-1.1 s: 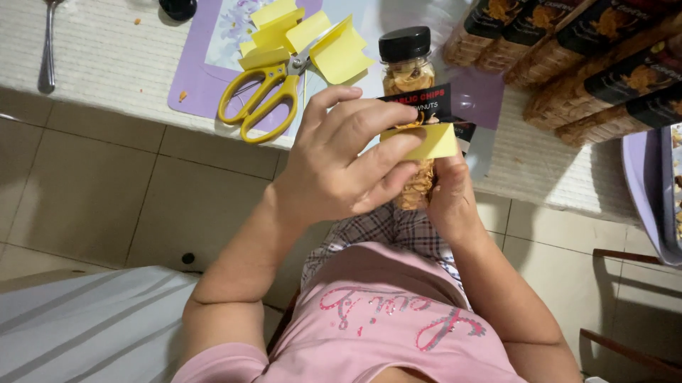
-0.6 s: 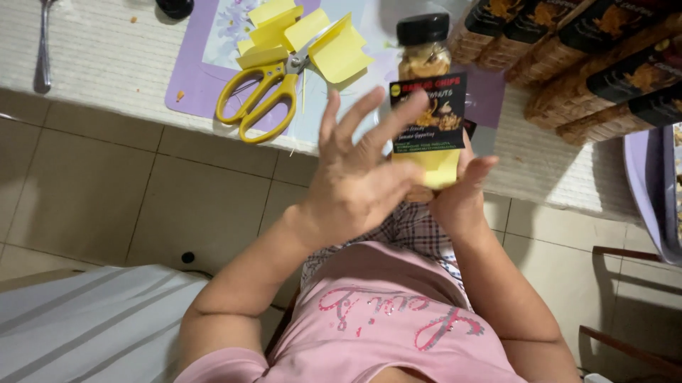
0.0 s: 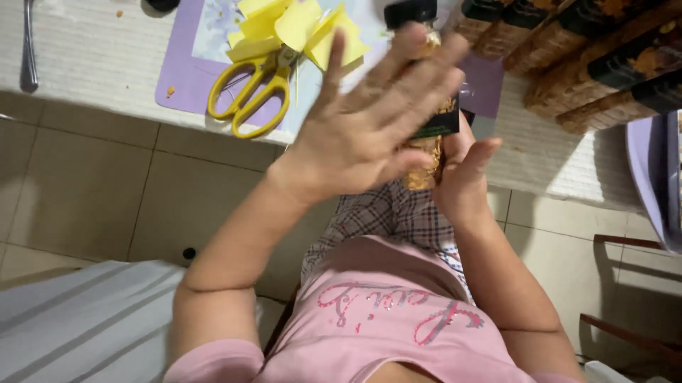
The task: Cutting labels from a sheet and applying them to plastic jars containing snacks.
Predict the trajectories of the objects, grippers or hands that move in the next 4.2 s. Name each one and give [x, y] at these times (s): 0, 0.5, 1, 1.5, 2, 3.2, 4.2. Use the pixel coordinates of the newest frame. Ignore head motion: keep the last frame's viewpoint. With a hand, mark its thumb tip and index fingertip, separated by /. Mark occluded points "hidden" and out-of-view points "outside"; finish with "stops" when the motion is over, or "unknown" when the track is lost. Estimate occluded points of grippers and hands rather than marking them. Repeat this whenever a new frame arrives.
plastic snack jar with black lid: [418, 94] [445, 83] [464, 79] [442, 95] [454, 84] [405, 93] [548, 16]
black garlic chips label: [424, 101] [446, 85] [464, 100] [444, 114] [453, 99] [405, 113] [538, 35]
left hand: [438, 168]/[459, 76] [459, 197]/[472, 110] [453, 161]/[428, 57] [444, 159]/[407, 53] [441, 177]/[409, 98] [453, 101]/outside [548, 50]/outside
right hand: [496, 143]/[427, 84] [509, 145]/[455, 76] [492, 146]/[423, 103] [463, 157]/[414, 106] [475, 143]/[436, 94] [398, 164]/[433, 98] [509, 126]/[568, 84]

